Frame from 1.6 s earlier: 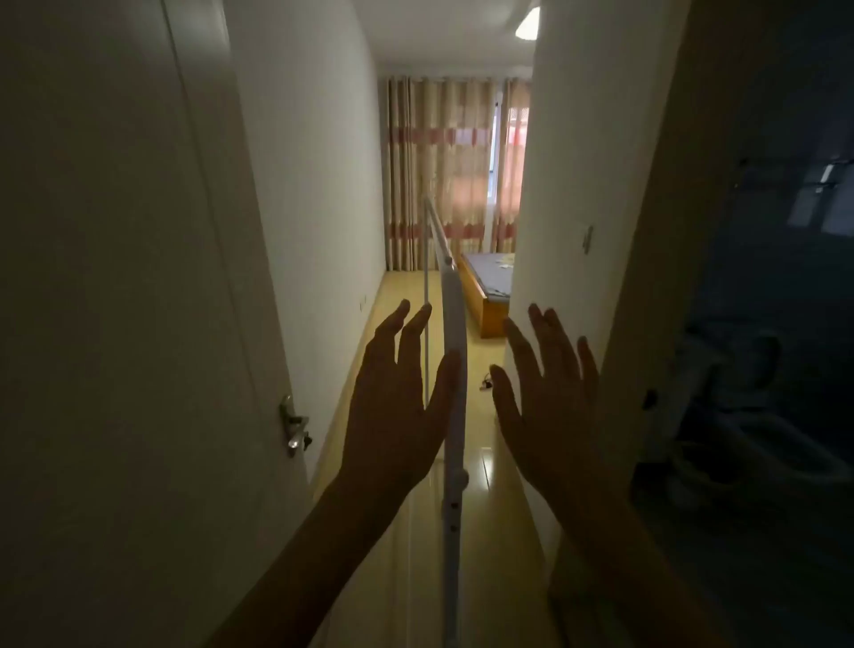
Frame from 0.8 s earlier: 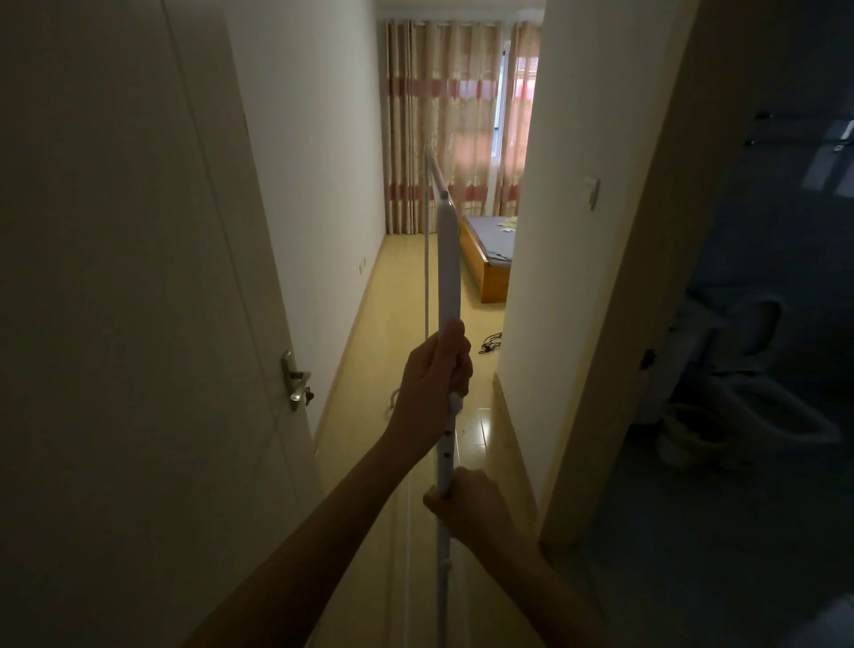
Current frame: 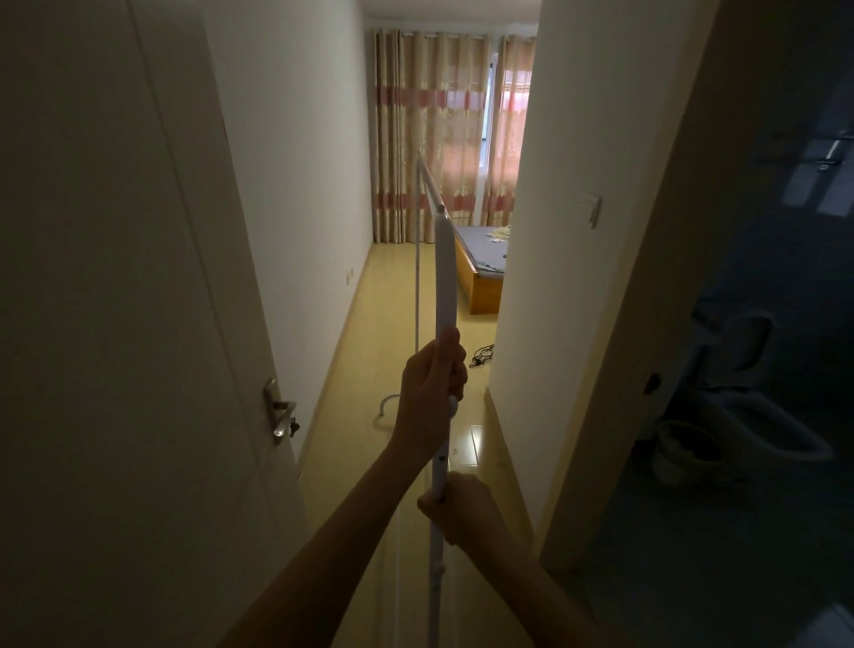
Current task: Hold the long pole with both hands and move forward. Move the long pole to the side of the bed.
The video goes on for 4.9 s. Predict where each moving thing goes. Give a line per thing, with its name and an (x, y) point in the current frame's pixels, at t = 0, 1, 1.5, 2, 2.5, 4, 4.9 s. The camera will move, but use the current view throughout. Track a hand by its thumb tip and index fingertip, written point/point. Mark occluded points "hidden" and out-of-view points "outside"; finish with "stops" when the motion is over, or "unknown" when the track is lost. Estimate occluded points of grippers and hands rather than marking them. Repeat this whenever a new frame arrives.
white metal clothes rack: (444, 393) (441, 327) (439, 307) (434, 290) (432, 280) (431, 245) (432, 229)
left hand: (460, 333)/(457, 376) (440, 284)/(448, 311) (437, 268)/(446, 289) (435, 255)/(440, 276) (433, 247)/(440, 267) (431, 219)/(437, 233) (435, 202)/(438, 218)
right hand: (424, 495)/(431, 505) (423, 424)/(429, 425) (421, 399)/(427, 398) (420, 379)/(426, 379) (420, 366)/(425, 365) (421, 315)/(425, 315) (422, 295)/(426, 295)

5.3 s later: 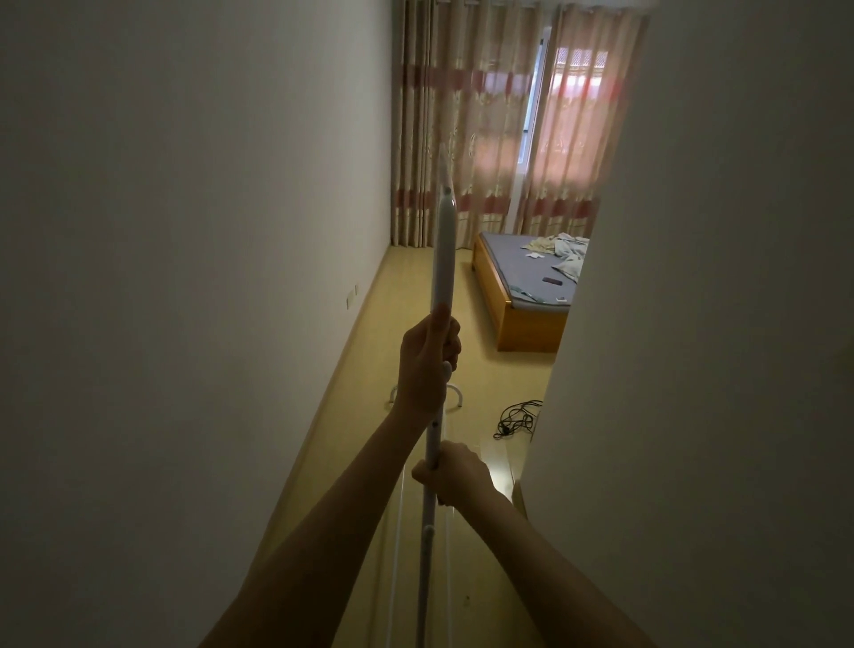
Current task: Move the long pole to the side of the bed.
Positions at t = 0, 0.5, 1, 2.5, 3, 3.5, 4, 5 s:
white metal clothes rack: (439, 366) (437, 330) (433, 297) (423, 247) (425, 237) (426, 227) (427, 221) (433, 211)
left hand: (447, 310)/(455, 344) (439, 278)/(448, 304) (442, 242)/(442, 271) (424, 208)/(428, 224) (429, 195)/(431, 215) (428, 188)/(431, 207) (430, 186)/(430, 202) (433, 182)/(436, 193)
right hand: (415, 469)/(423, 469) (414, 422)/(421, 420) (417, 380)/(423, 379) (411, 311)/(415, 310) (414, 299)/(418, 301) (414, 284)/(419, 283) (416, 274)/(421, 274) (422, 259)/(427, 257)

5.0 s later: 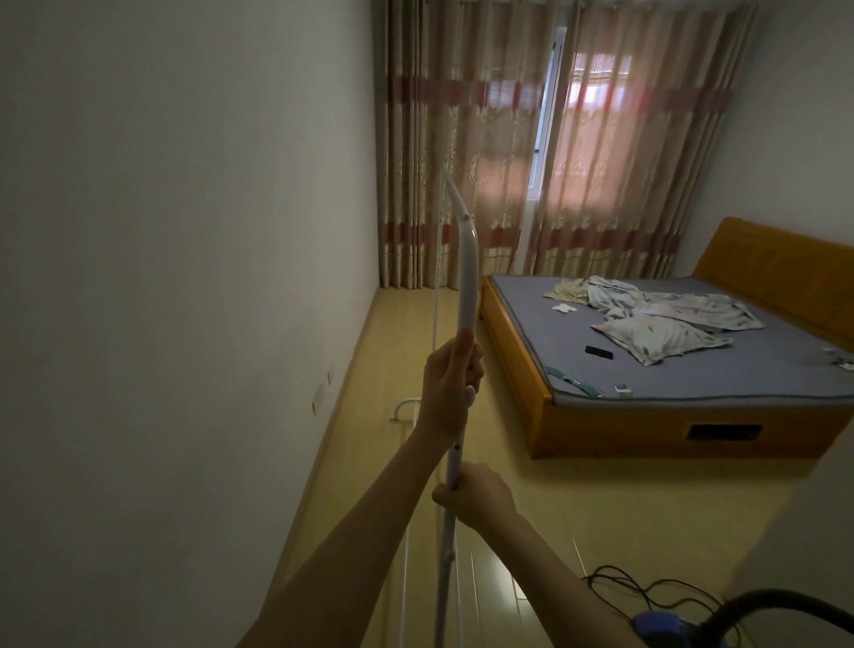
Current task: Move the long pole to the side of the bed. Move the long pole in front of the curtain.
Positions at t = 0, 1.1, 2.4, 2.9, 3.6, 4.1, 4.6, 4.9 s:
white metal clothes rack: (462, 389) (456, 309) (452, 261) (457, 247) (463, 234) (463, 227) (462, 221) (462, 217)
left hand: (470, 335)/(478, 366) (462, 262)/(467, 284) (455, 226)/(460, 240) (459, 214)/(462, 227) (465, 204)/(468, 216) (466, 198)/(469, 210) (464, 194)/(466, 204) (464, 192)/(466, 202)
right hand: (434, 491)/(446, 492) (439, 387)/(448, 387) (440, 321)/(446, 320) (444, 300)/(448, 303) (451, 285)/(456, 284) (453, 273)/(457, 273) (453, 262)/(456, 264) (453, 257)/(457, 256)

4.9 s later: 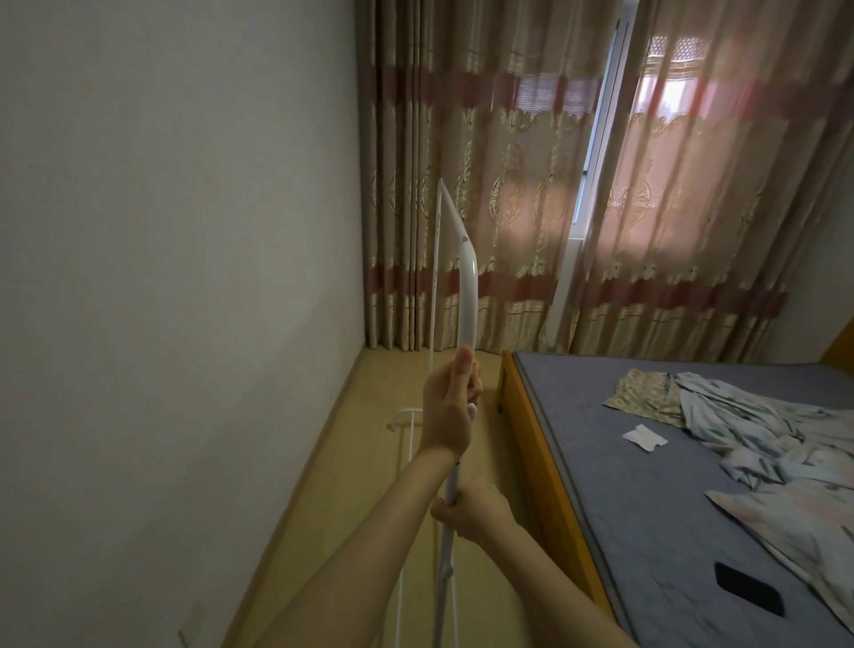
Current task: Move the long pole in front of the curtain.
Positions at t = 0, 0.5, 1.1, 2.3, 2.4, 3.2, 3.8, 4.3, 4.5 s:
white metal clothes rack: (463, 408) (458, 350) (443, 307) (427, 261) (427, 259) (431, 244) (433, 235) (435, 230) (435, 227)
left hand: (468, 352)/(475, 391) (464, 304)/(467, 336) (448, 269)/(450, 293) (429, 234)/(433, 252) (430, 231)/(435, 251) (433, 221)/(434, 236) (436, 215)/(437, 229) (437, 210)/(438, 223) (436, 208)/(437, 221)
right hand: (432, 506)/(445, 513) (436, 442)/(445, 446) (427, 387)/(434, 391) (417, 326)/(421, 329) (417, 322)/(422, 325) (423, 299)/(427, 302) (425, 286)/(430, 288) (428, 277)/(432, 279) (427, 274)/(431, 276)

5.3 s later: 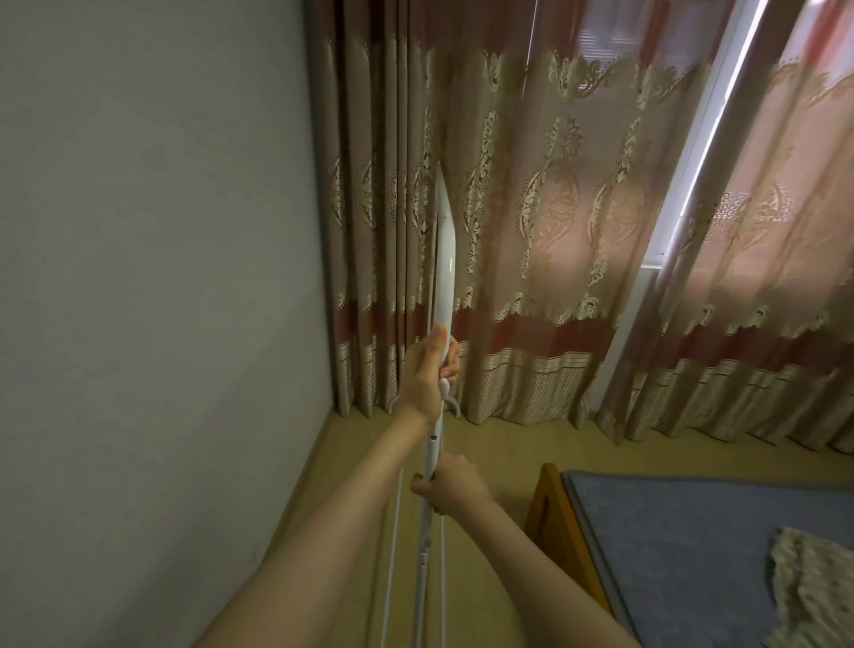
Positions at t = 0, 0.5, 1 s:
white metal clothes rack: (439, 382) (441, 400) (443, 397)
left hand: (447, 326)/(448, 365) (448, 340)/(463, 379) (448, 327)/(446, 318)
right hand: (414, 481)/(430, 485) (410, 508)/(433, 515) (469, 448)/(467, 444)

